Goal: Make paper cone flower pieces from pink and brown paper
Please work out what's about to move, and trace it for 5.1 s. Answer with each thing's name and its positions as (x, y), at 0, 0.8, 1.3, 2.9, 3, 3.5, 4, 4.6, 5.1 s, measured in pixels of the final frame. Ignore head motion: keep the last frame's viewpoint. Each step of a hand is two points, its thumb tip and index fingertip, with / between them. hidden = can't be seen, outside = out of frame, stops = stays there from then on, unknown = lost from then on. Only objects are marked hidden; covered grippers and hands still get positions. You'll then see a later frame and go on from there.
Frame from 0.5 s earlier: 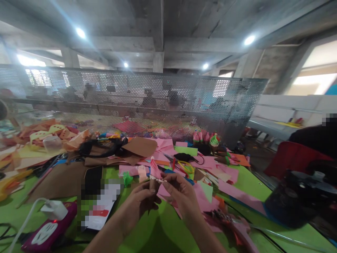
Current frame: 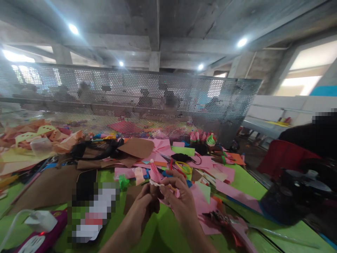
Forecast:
pink paper flower in brown cone: (155, 180) (152, 181) (152, 181) (154, 182) (153, 182) (144, 178) stops
left hand: (157, 197)/(156, 190) (152, 183)/(155, 184) (152, 186)/(158, 190) (153, 190)/(154, 186) (153, 188)/(155, 187) (145, 182)/(154, 185) (142, 183)/(153, 188) (143, 184)/(152, 183) (143, 184)/(151, 186)
right hand: (162, 185)/(162, 185) (159, 191)/(158, 188) (157, 190)/(159, 189) (157, 189)/(160, 192) (158, 188)/(159, 192) (157, 195)/(148, 185) (156, 200)/(147, 186) (154, 200)/(146, 185) (154, 200)/(144, 185)

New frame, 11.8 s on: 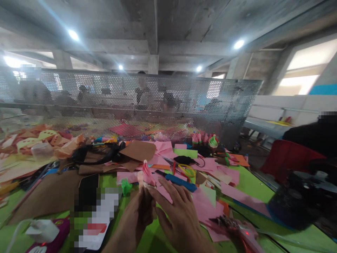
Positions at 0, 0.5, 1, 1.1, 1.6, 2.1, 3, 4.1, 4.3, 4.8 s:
pink paper flower in brown cone: (148, 179) (147, 179) (148, 179) (148, 179) (150, 180) (152, 178) (154, 182) (151, 180) (153, 182) (163, 187)
left hand: (145, 185)/(155, 187) (145, 185)/(154, 188) (144, 185)/(154, 187) (144, 185)/(154, 186) (146, 188)/(151, 185) (152, 190)/(151, 185) (154, 196)/(149, 183) (147, 187)/(151, 192) (148, 191)/(152, 192) (157, 200)/(159, 195)
right hand: (162, 205)/(150, 187) (161, 206)/(148, 187) (165, 208)/(152, 185) (164, 207)/(152, 185) (162, 208)/(152, 185) (163, 207)/(152, 183) (162, 203)/(153, 182) (171, 190)/(168, 181) (160, 198)/(160, 188) (158, 201)/(160, 192)

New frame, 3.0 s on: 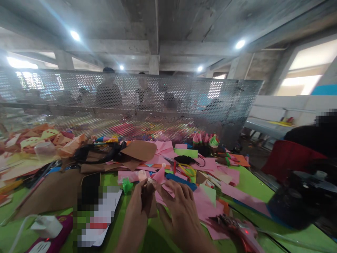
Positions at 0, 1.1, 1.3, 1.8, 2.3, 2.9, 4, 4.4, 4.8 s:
pink paper flower in brown cone: (155, 181) (152, 179) (154, 180) (164, 185) stops
left hand: (155, 195)/(150, 182) (148, 186)/(152, 191) (149, 189)/(153, 190) (158, 199)/(160, 194) (159, 197)/(166, 198) (163, 198)/(165, 198) (162, 198)/(165, 209) (160, 197)/(167, 204) (161, 200)/(166, 201)
right hand: (163, 202)/(154, 180) (171, 189)/(168, 180) (160, 197)/(160, 187) (158, 199)/(160, 190) (167, 191)/(163, 185) (167, 191)/(164, 188) (169, 190)/(165, 189) (168, 189)/(166, 189) (166, 192)/(165, 188)

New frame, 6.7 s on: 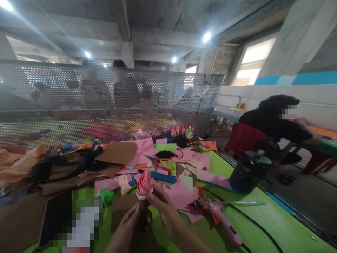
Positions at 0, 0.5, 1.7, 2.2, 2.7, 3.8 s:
left hand: (143, 205)/(150, 210) (142, 206)/(145, 219) (140, 205)/(145, 214) (141, 206)/(145, 221) (142, 204)/(148, 212) (143, 203)/(145, 199)
right hand: (149, 195)/(141, 195) (150, 193)/(143, 193) (151, 193)/(144, 193) (148, 200)/(144, 192) (145, 201)/(143, 194) (140, 203)/(143, 198)

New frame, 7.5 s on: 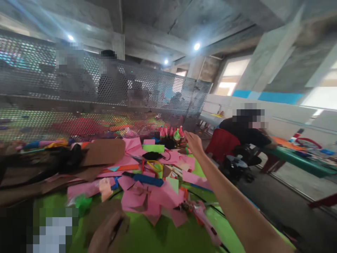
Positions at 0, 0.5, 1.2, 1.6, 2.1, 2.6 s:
small brown paper piece: (105, 216) (105, 216) (105, 216) (107, 219) (124, 220) (131, 235)
left hand: (128, 223)/(126, 228) (77, 202)/(82, 211) (102, 220)/(107, 196) (105, 219)/(104, 199) (119, 208)/(117, 208) (127, 217)/(127, 218)
right hand: (183, 132)/(182, 138) (157, 198)/(149, 199) (146, 216)/(141, 219) (145, 218)/(139, 218) (144, 215)/(143, 199) (143, 218)/(143, 221)

